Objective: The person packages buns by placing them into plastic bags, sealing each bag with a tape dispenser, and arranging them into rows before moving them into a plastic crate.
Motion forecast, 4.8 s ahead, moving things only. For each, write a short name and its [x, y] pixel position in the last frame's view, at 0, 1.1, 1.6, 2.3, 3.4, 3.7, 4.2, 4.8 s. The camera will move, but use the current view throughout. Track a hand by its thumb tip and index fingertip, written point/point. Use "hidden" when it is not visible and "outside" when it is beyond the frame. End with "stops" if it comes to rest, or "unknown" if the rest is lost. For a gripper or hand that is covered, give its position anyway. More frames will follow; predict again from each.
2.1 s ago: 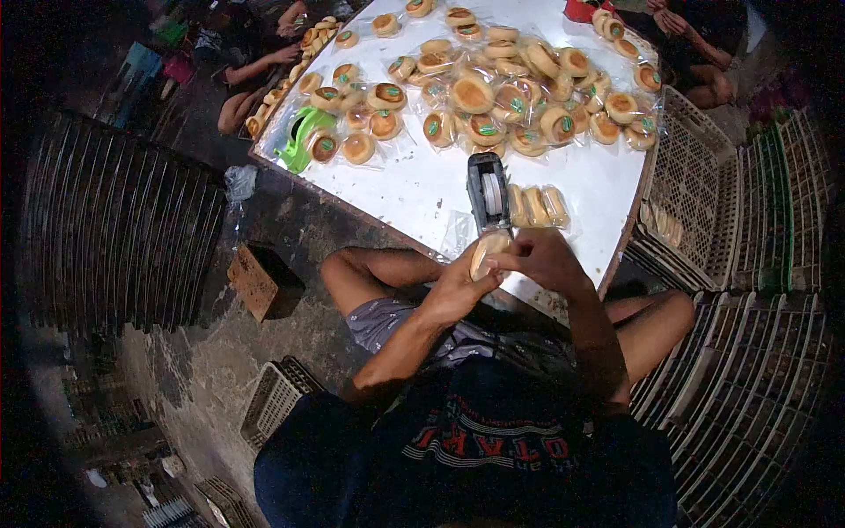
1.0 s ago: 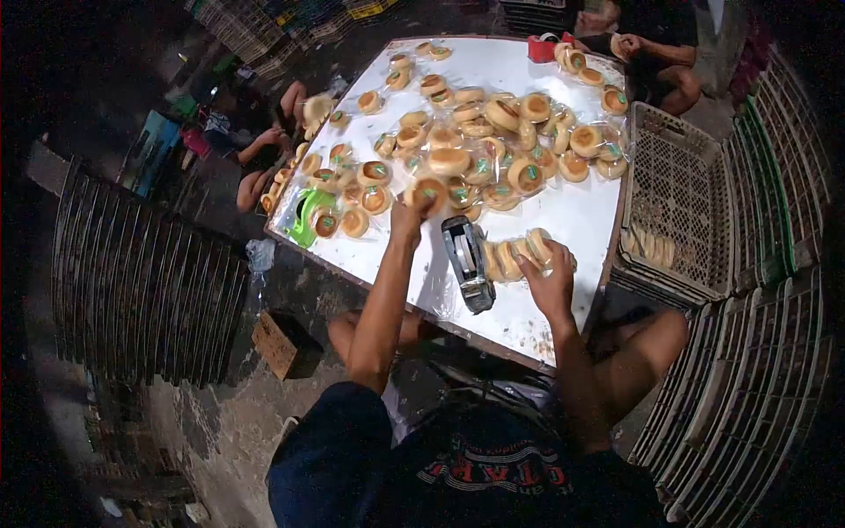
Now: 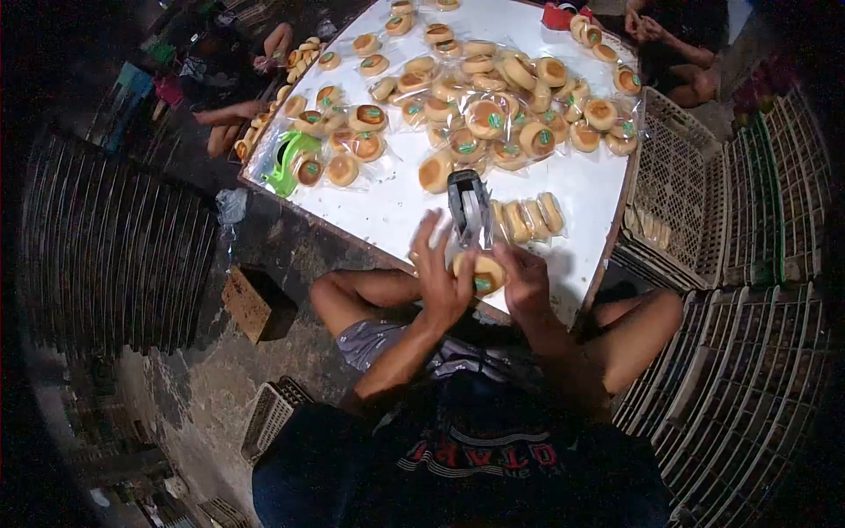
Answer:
bagged round bun: [481, 273] [461, 292] [440, 273] [476, 282] [569, 213] stops
bagged round bun: [436, 172] [436, 172] [436, 172] [436, 172] [442, 154] [514, 238] [482, 303] [472, 281]
left hand: [480, 252]/[470, 229] [465, 269]/[453, 258] [427, 259]/[433, 249] [486, 309]/[490, 269] [425, 165]/[431, 162] [471, 236]/[484, 235] [479, 298]/[492, 279] [470, 262]/[479, 250]
right hand: [494, 251]/[484, 243] [467, 298]/[468, 271] [468, 238]/[478, 244] [486, 285]/[512, 275] [557, 231]/[576, 211] [497, 254]/[521, 211] [481, 263]/[496, 245] [495, 255]/[500, 249]

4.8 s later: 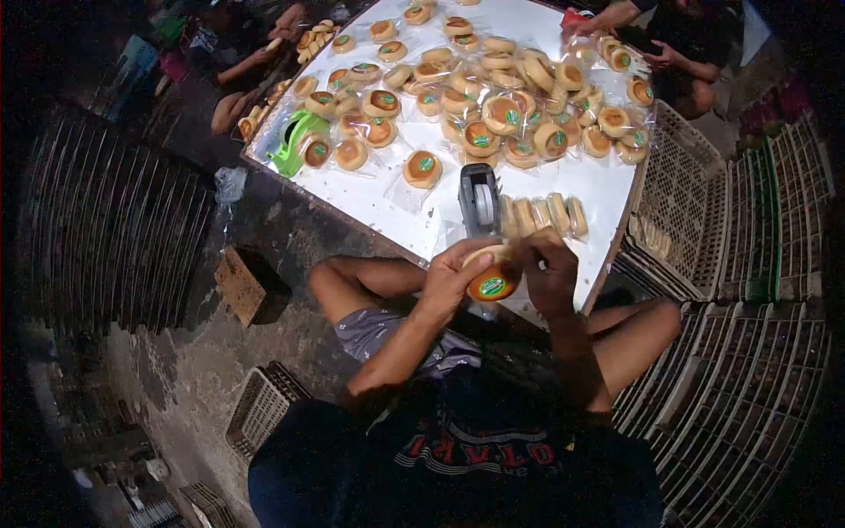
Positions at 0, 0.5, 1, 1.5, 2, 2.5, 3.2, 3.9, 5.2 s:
bagged round bun: [490, 275] [506, 275] [504, 289] [499, 303] [459, 280] [456, 266] [486, 273] [592, 217] [593, 218]
bagged round bun: [422, 169] [422, 169] [422, 169] [422, 169] [422, 169] [422, 169] [422, 169] [422, 169] [494, 282]
left hand: [489, 255]/[497, 244] [497, 248]/[513, 244] [522, 276]/[514, 270] [500, 269]/[496, 272] [465, 261]/[452, 249] [444, 259]/[455, 251] [494, 291]/[496, 266] [420, 197]/[400, 208] [482, 244]/[499, 243]
right hand: [513, 250]/[518, 245] [509, 261]/[525, 230] [550, 264]/[561, 222] [512, 278]/[516, 269] [464, 290]/[476, 258] [485, 234]/[493, 239] [495, 275]/[515, 264] [590, 224]/[603, 214] [525, 248]/[524, 261]

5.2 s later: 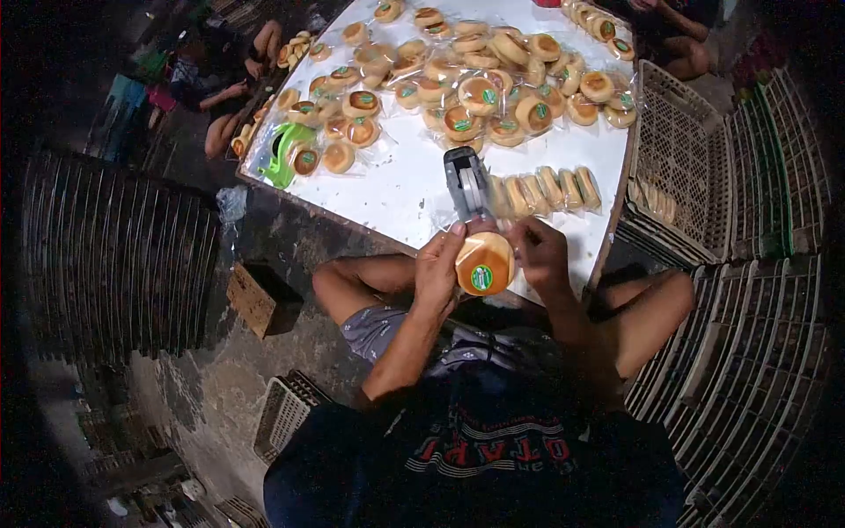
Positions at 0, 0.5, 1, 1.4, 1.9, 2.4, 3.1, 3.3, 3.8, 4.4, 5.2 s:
bagged round bun: [485, 264] [468, 273] [475, 283] [486, 285] [460, 271] [450, 253] [481, 268] [504, 242] [603, 179] stops
bagged round bun: hidden hidden hidden hidden hidden hidden hidden hidden [491, 95] [516, 267] [474, 252]
left hand: [459, 226]/[480, 223] [447, 232]/[450, 215] [482, 259]/[479, 261] [483, 250]/[481, 247] [456, 242]/[439, 227] [437, 243]/[448, 233] [486, 259]/[492, 243] [468, 214]/[495, 222] [500, 115]/[480, 84] [508, 251]/[515, 238] [461, 207]/[477, 203]
right hand: [509, 225]/[512, 238] [471, 248]/[466, 233] [490, 249]/[490, 229] [504, 258]/[504, 253] [460, 270]/[469, 244] [471, 219]/[482, 223] [491, 257]/[505, 237] [515, 230]/[526, 201] [592, 181]/[613, 167] [514, 233]/[525, 222] [497, 213]/[526, 180]

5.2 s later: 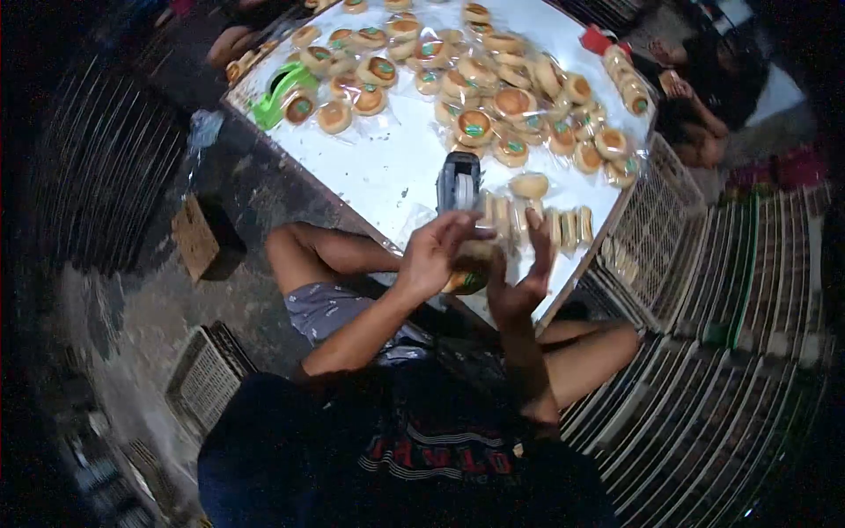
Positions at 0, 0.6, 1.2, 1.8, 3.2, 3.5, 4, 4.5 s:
bagged round bun: [533, 218] [533, 218] [533, 218] [533, 218] [536, 221] [551, 223] [677, 238] hidden
bagged round bun: [553, 227] [553, 227] [553, 227] [553, 227] [553, 227] [567, 225] [687, 247] hidden
bagged round bun: [568, 230] [568, 230] [568, 230] [568, 230] [568, 230] [582, 224] [697, 255] hidden
bagged round bun: [584, 226] [584, 226] [584, 226] [584, 226] [584, 226] [593, 222] [702, 259] hidden
bagged round bun: [466, 268] [493, 284] [477, 284] [426, 237] [605, 220] [610, 220] [715, 267] hidden
left hand: [469, 220]/[483, 220] [509, 268]/[502, 266] [484, 251]/[478, 258] [422, 237]/[426, 220] [562, 256]/[551, 221] [574, 241]/[558, 205] [692, 269]/[691, 230] [613, 296]/[607, 278]
right hand: [504, 239]/[545, 218] [531, 260]/[542, 239] [493, 263]/[500, 269] [459, 226]/[468, 229] [580, 231]/[610, 205] [585, 230]/[615, 205] [703, 256]/[718, 267] [678, 247]/[687, 247]

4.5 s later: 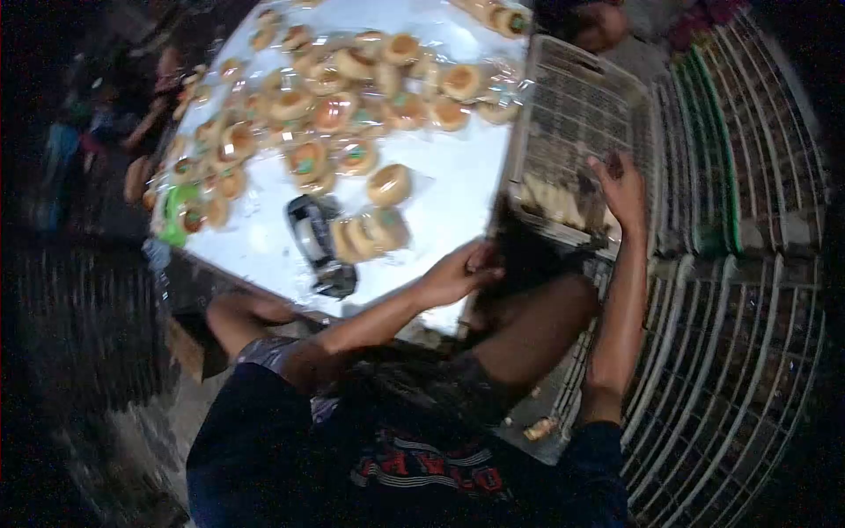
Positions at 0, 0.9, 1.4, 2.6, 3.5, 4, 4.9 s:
bagged round bun: [388, 185] [385, 312] [351, 324] [362, 333] [308, 290] [322, 296] [399, 224]
bagged round bun: hidden hidden hidden hidden [265, 184] [265, 184] [296, 172]
left hand: [499, 275]/[497, 250] [340, 343]/[348, 317] [281, 319]/[301, 318] [306, 331]/[313, 325] [254, 314]/[262, 295] [294, 327]/[281, 289] [312, 183]/[288, 150]
right hand: [591, 161]/[612, 152] [326, 312]/[330, 295] [303, 317]/[308, 304] [319, 333]/[327, 331] [310, 273]/[328, 274] [285, 334]/[298, 327] [348, 258]/[379, 225]

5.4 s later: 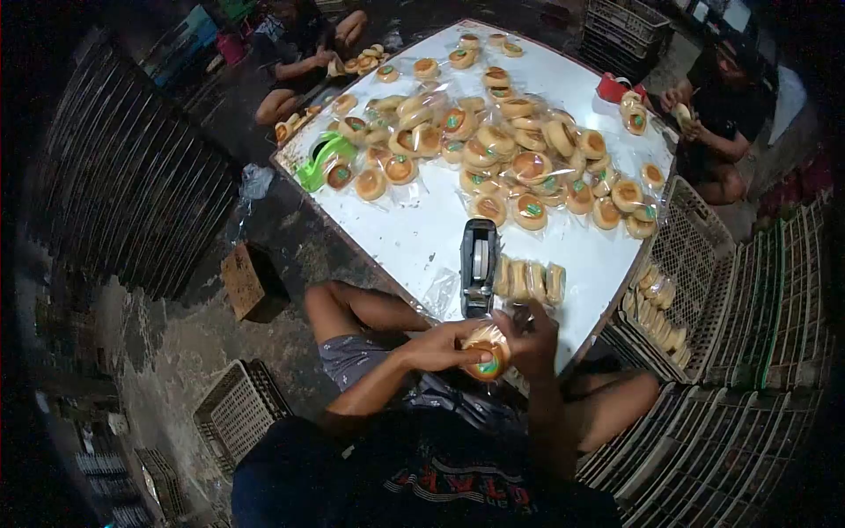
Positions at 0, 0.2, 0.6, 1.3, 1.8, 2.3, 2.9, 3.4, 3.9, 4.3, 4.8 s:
bagged round bun: [485, 354] [495, 389] [476, 327] [484, 343] [489, 359] [469, 320] [448, 305] [483, 319] [578, 283] stops
bagged round bun: [488, 209] [488, 209] [488, 209] [488, 209] [488, 209] [488, 209] [488, 209] [488, 209] [494, 206] [511, 287] [485, 322]
left hand: [490, 359]/[494, 330] [477, 345]/[496, 339] [468, 280]/[487, 283] [503, 332]/[499, 326] [501, 328]/[499, 329] [458, 312]/[468, 300] [449, 320]/[454, 291] [463, 288]/[486, 300] [481, 186]/[475, 190] [502, 295]/[467, 241] [475, 291]/[489, 291]
right hand: [496, 319]/[509, 307] [502, 324]/[513, 315] [515, 297]/[514, 302] [531, 316]/[531, 292] [514, 328]/[522, 337] [474, 320]/[486, 306] [479, 323]/[488, 324] [489, 326]/[506, 290] [557, 293]/[580, 282] [513, 311]/[522, 283] [519, 309]/[524, 310]

